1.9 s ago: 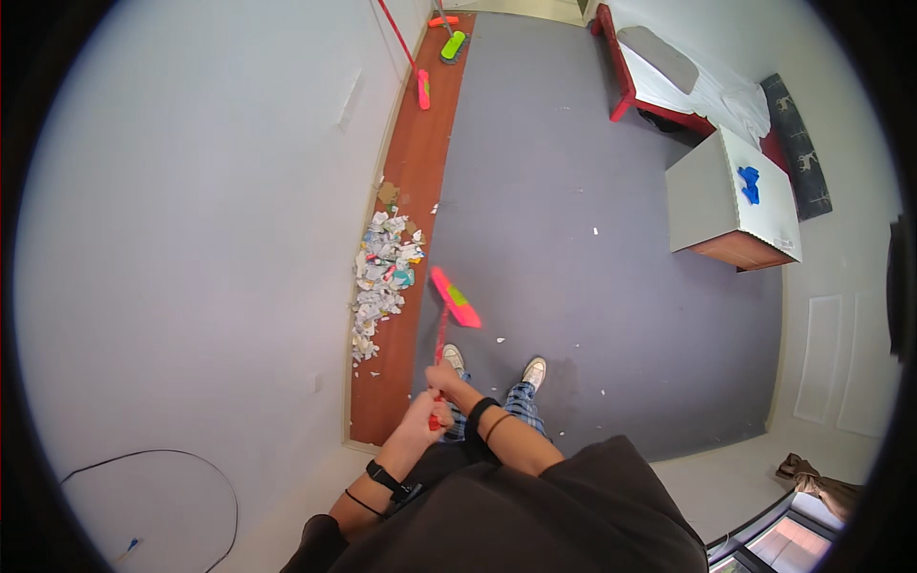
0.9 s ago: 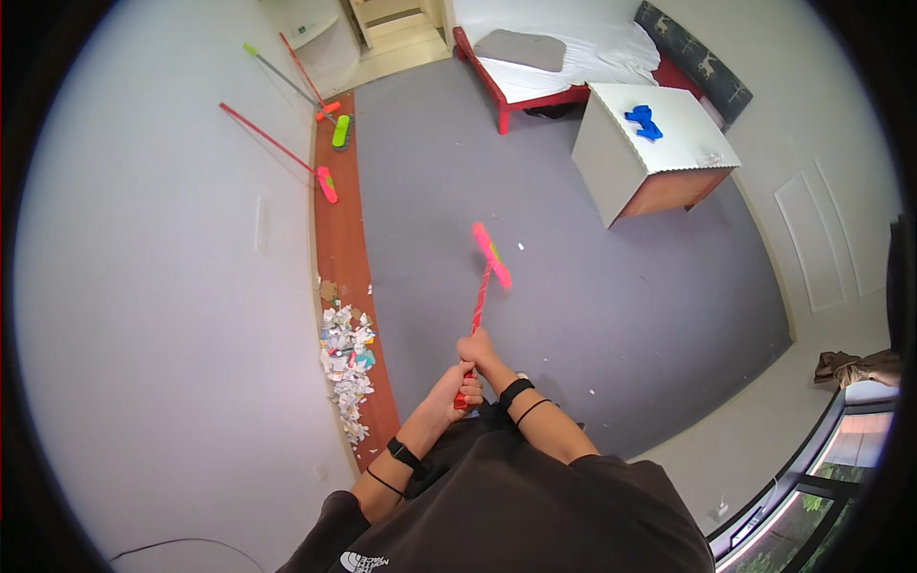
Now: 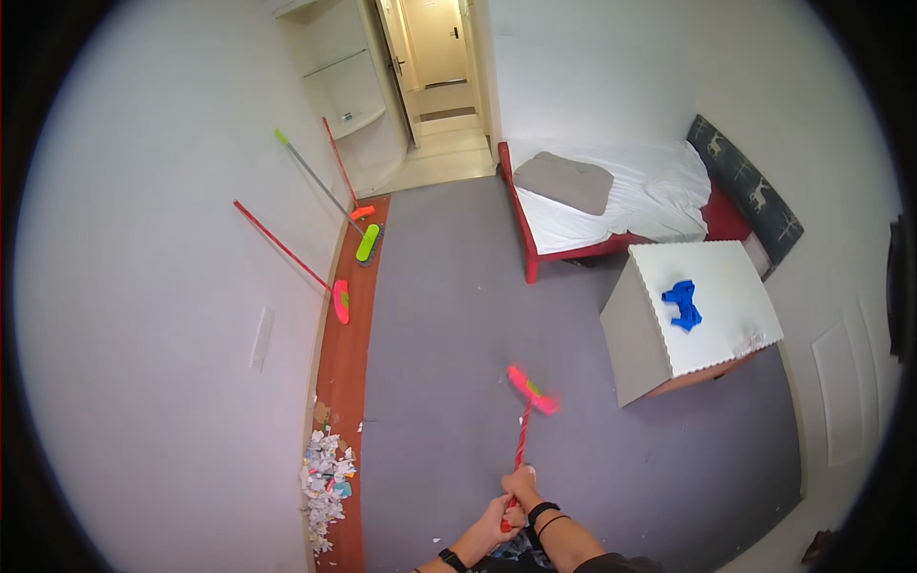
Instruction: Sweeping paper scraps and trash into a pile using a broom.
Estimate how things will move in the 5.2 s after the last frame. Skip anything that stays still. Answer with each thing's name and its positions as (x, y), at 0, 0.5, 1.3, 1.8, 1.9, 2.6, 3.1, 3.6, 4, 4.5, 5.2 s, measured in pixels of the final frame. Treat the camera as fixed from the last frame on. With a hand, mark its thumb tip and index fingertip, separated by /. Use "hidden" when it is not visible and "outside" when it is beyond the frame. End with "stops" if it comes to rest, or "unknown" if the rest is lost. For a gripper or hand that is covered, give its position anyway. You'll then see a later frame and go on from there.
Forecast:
pink broom with red patterned handle: (523, 433) (459, 447) (482, 477) (319, 526) (324, 524) outside outside outside outside outside outside
left hand: (513, 494)/(512, 505) (511, 481)/(519, 487) (496, 533)/(508, 542) (358, 565)/(369, 572) (361, 568)/outside outside outside outside outside outside outside
right hand: (507, 476)/(516, 472) (471, 486)/(475, 490) (490, 514)/(493, 507) (348, 549)/(346, 547) (356, 549)/(353, 545) outside outside outside outside outside outside

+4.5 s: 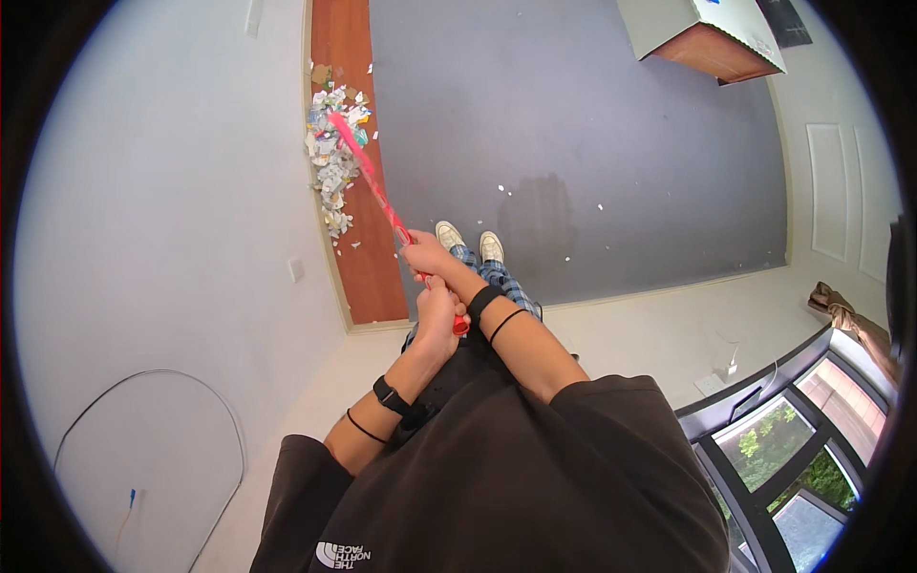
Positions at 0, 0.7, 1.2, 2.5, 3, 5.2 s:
pink broom with red patterned handle: (384, 205) (443, 200) (359, 158) outside outside outside
left hand: (441, 274)/(449, 286) (447, 281)/(451, 297) (377, 244)/(386, 257) outside/(599, 9) outside outside
right hand: (405, 249)/(403, 248) (430, 258)/(439, 247) (371, 216)/(378, 211) (559, 27)/(575, 31) outside/(518, 4) outside

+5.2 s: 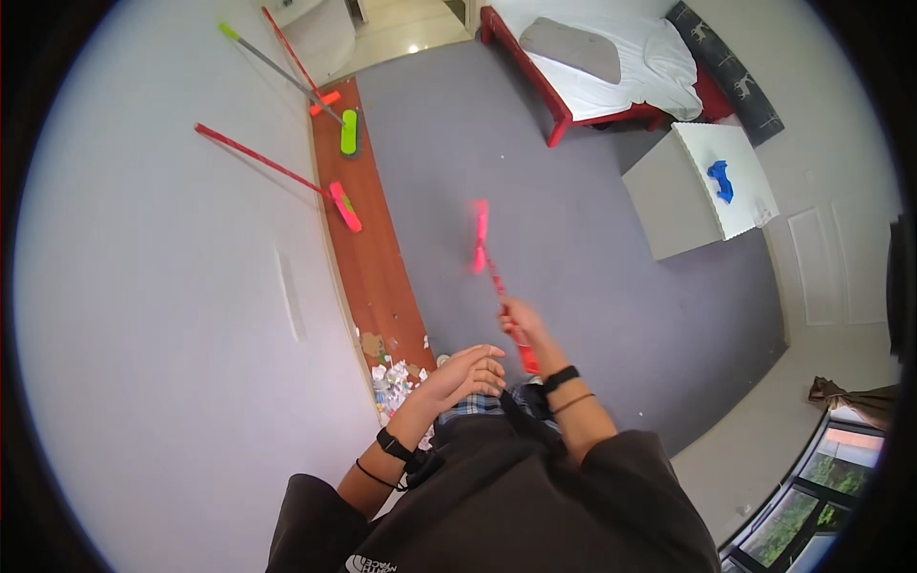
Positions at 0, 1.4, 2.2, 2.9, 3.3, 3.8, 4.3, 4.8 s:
pink broom with red patterned handle: (494, 275) (749, 337) (790, 328) (807, 339) (814, 341) (815, 342) (808, 345) (809, 331)
left hand: (485, 346)/(501, 356) (637, 275)/(630, 278) (692, 302)/(684, 301) (767, 268)/(761, 270) (771, 290)/(764, 292) (780, 344)/(774, 341) (761, 360)/(754, 363) (747, 426)/(741, 427)
right hand: (500, 297)/(500, 306) (739, 379)/(731, 390) (783, 357)/(777, 366) (802, 358)/(798, 365) (810, 355)/(807, 358) (816, 369)/(816, 374) (803, 361)/(806, 363) (814, 363)/(814, 364)

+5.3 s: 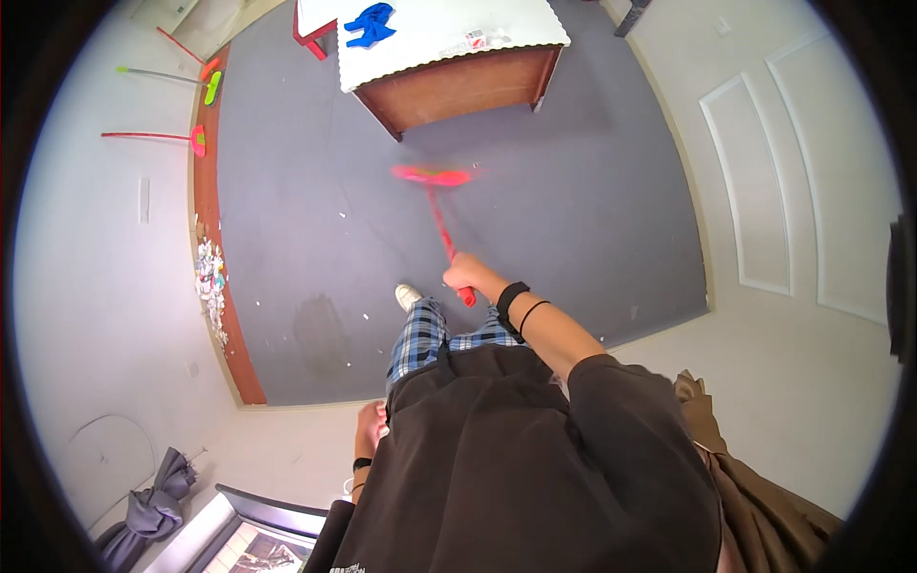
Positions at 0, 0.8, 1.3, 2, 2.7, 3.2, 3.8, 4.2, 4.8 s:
pink broom with red patterned handle: (441, 226) (394, 207) (275, 218) (396, 175) (251, 248) (232, 255) (191, 291) (157, 298) (156, 317)
left hand: (380, 405)/(384, 405) (312, 371)/(320, 373) (284, 245)/(301, 256) (408, 228)/(407, 237) (289, 253)/(296, 263) (253, 270)/(263, 279) (200, 313)/(204, 317) (172, 297)/(172, 304) (163, 317)/(162, 323)
right hand: (458, 276)/(460, 281) (416, 254)/(421, 260) (318, 265)/(323, 263) (375, 235)/(385, 244) (277, 277)/(280, 276) (251, 289)/(251, 294) (196, 324)/(191, 325) (173, 308)/(171, 304) (161, 329)/(159, 328)

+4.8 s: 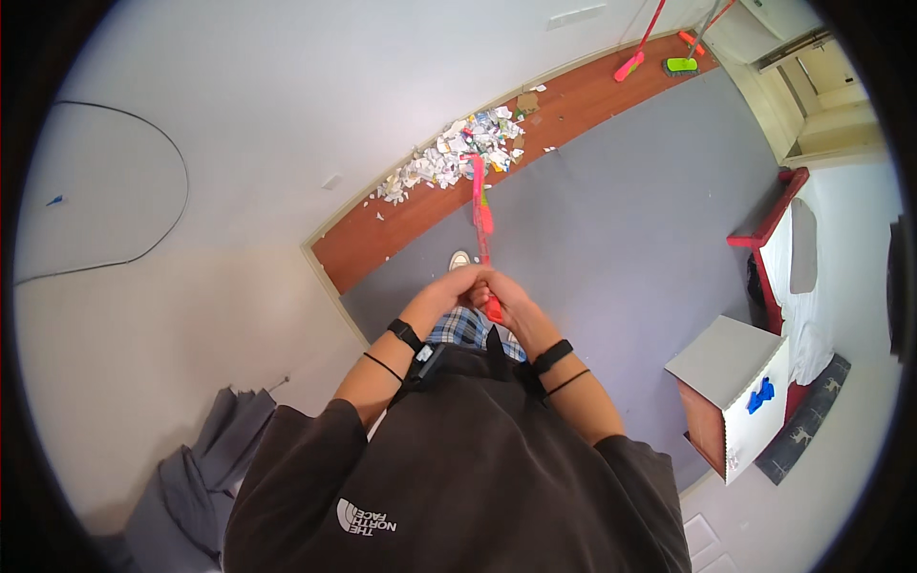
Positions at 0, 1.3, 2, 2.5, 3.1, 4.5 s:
pink broom with red patterned handle: (483, 241) (618, 287) (650, 390) (669, 378) (756, 291) (758, 78)
left hand: (495, 269)/(489, 281) (422, 252)/(422, 254) (471, 283)/(469, 289) (537, 243)/(530, 246) (651, 184)/(643, 186) (680, 64)/(675, 72)
right hand: (472, 277)/(476, 275) (605, 307)/(609, 316) (631, 398)/(631, 409) (654, 393)/(652, 400) (736, 317)/(734, 321) (758, 98)/(757, 103)

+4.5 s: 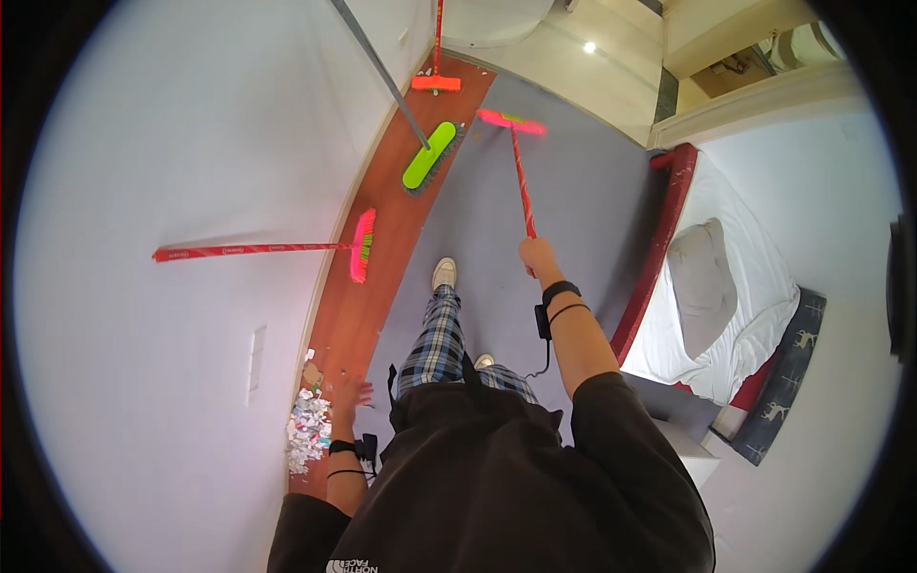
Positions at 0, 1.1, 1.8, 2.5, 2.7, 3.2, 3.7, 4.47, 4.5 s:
pink broom with red patterned handle: (520, 175) (524, 274) (424, 430) (422, 509) (396, 522) (422, 565) outside outside outside
left hand: (356, 377)/(363, 376) (358, 474)/(363, 472) (338, 488)/(342, 484) (373, 555)/(375, 551) (367, 567)/(369, 564) (359, 561)/(361, 555) (363, 566)/(363, 561) outside outside
right hand: (527, 238)/(525, 257) (515, 344)/(514, 344) (468, 491)/(474, 488) (438, 530)/(440, 537) (413, 536)/(416, 542) outside outside outside outside

